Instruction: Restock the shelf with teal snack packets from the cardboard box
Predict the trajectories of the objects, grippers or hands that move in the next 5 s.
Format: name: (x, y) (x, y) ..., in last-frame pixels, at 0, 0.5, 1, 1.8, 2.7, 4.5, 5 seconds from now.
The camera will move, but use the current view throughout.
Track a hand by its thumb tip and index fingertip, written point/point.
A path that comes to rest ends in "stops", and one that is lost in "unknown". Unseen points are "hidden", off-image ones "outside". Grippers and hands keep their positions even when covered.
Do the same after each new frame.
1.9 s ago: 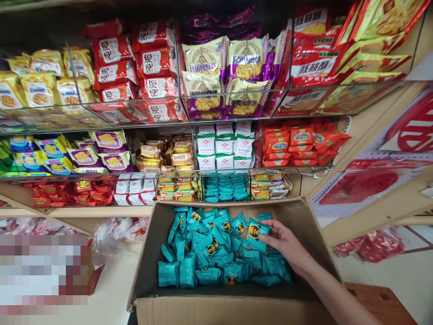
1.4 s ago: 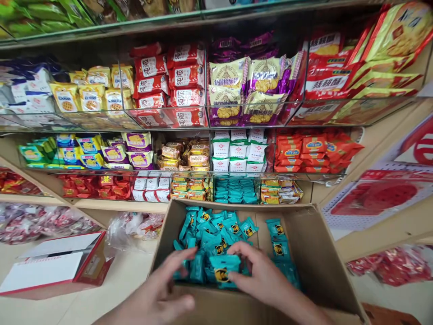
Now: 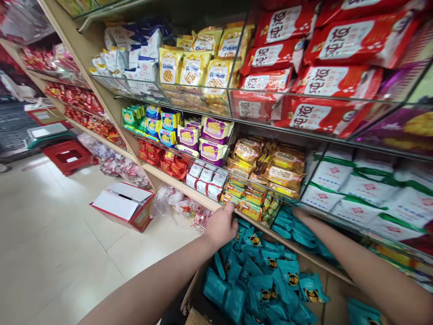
teal snack packet: hidden hidden hidden (282, 281) (332, 311) hidden hidden
left hand: (235, 220)/(237, 208) (234, 221)/(237, 209) (234, 219)/(235, 208) (234, 223)/(240, 199) (302, 314)/(302, 284) (252, 221)/(244, 212) (252, 221)/(246, 212)

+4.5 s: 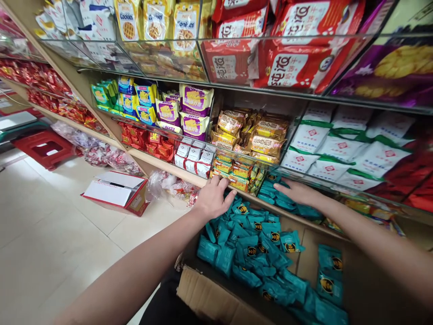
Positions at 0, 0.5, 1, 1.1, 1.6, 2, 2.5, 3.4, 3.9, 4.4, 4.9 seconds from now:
teal snack packet: hidden (243, 211) (274, 241) (284, 260) (317, 250) (290, 197) hidden hidden hidden hidden hidden
teal snack packet: hidden hidden hidden hidden hidden hidden hidden hidden (280, 260) (302, 267) (278, 187)
left hand: (235, 191)/(229, 185) (235, 191)/(230, 184) (258, 224)/(259, 203) (279, 243)/(275, 242) (273, 234)/(270, 220) (233, 186)/(227, 184) (232, 187)/(226, 186) (233, 186)/(227, 184) (252, 223)/(254, 202) (288, 244)/(278, 249) (234, 177)/(229, 185)

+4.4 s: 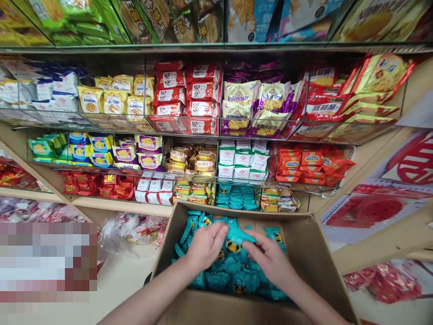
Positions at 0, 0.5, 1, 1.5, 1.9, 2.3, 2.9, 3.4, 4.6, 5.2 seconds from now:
teal snack packet: (236, 238) (229, 197) (224, 194) hidden hidden hidden hidden hidden hidden hidden
teal snack packet: hidden hidden hidden hidden hidden (240, 277) (246, 251) (237, 254) (220, 198) (221, 196)
left hand: (224, 226)/(223, 234) (191, 196)/(189, 205) (190, 198)/(189, 206) (190, 198)/(188, 207) (190, 196)/(188, 205) (189, 197)/(187, 205) (236, 243)/(233, 231) (235, 241)/(231, 243) (195, 193)/(192, 202) (194, 193)/(191, 202)
right hand: (244, 240)/(238, 231) (229, 195)/(230, 193) (223, 195)/(225, 189) (220, 199)/(223, 194) (236, 270)/(237, 254) (242, 286)/(237, 264) (250, 242)/(248, 243) (241, 257)/(241, 249) (221, 195)/(221, 191) (222, 200)/(223, 189)

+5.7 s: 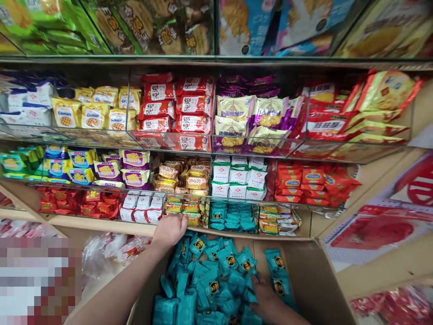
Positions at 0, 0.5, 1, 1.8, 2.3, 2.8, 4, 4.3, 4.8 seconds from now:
teal snack packet: hidden (252, 269) (254, 308) (260, 311) (240, 224) (230, 223) hidden hidden hidden
teal snack packet: hidden hidden hidden hidden hidden hidden (256, 317) (257, 310) (255, 299)
left hand: (185, 215)/(182, 225) (200, 241)/(204, 228) (257, 298)/(248, 286) (232, 298)/(242, 267) (187, 219)/(181, 230) (185, 219)/(181, 229) (186, 220)/(181, 228) (184, 219)/(181, 225) (262, 305)/(256, 284)
right hand: (257, 309)/(243, 278) (258, 292)/(258, 273) (266, 305)/(262, 298) (269, 317)/(268, 300) (245, 226)/(245, 219) (223, 218)/(223, 212) outside/(251, 306) (262, 317)/(263, 315) (267, 294)/(264, 300)

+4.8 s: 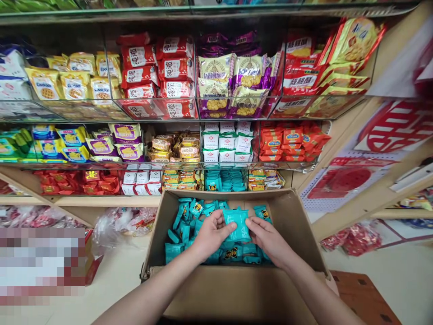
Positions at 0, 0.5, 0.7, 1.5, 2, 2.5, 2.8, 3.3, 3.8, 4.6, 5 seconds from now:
teal snack packet: (236, 225) (233, 227) (233, 233) (209, 185) (209, 188) (209, 187) (209, 187) (211, 184) stops
teal snack packet: (262, 213) (262, 213) (262, 213) (262, 213) (262, 213) (262, 213) (262, 213) (262, 213) (262, 213) (258, 227) (251, 218)
left hand: (240, 225)/(238, 217) (233, 224)/(228, 207) (237, 235)/(236, 215) (182, 182)/(180, 190) (182, 182)/(180, 190) (183, 182)/(180, 190) (182, 182)/(181, 190) (182, 181)/(180, 188) (182, 183)/(179, 191) (182, 183)/(179, 190) (180, 182)/(180, 179)
right hand: (246, 220)/(245, 227) (247, 231)/(244, 214) (237, 235)/(233, 226) (218, 186)/(217, 189) (216, 191)/(213, 187) (214, 189)/(213, 186) (213, 191)/(214, 186) (244, 227)/(244, 221) (259, 227)/(260, 214) (256, 227)/(259, 224) (248, 212)/(251, 216)

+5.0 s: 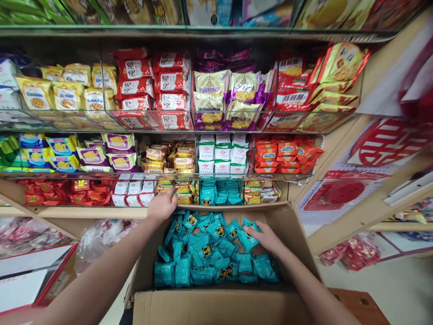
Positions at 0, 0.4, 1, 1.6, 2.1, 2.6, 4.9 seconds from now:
teal snack packet: (248, 235) (239, 244) (245, 247) (246, 260) (239, 262) (249, 249) hidden
teal snack packet: hidden (230, 254) (230, 240) (228, 262) (223, 259) (214, 265) (188, 194)
left hand: (174, 195)/(175, 192) (235, 239)/(237, 235) (231, 239)/(222, 237) (233, 237)/(234, 249) (233, 248)/(233, 244) (220, 258)/(220, 256) (182, 198)/(181, 192)
right hand: (246, 228)/(248, 231) (242, 234)/(240, 236) (254, 239)/(252, 245) (240, 261)/(242, 245) (240, 254)/(239, 247) (254, 243)/(253, 242) unknown

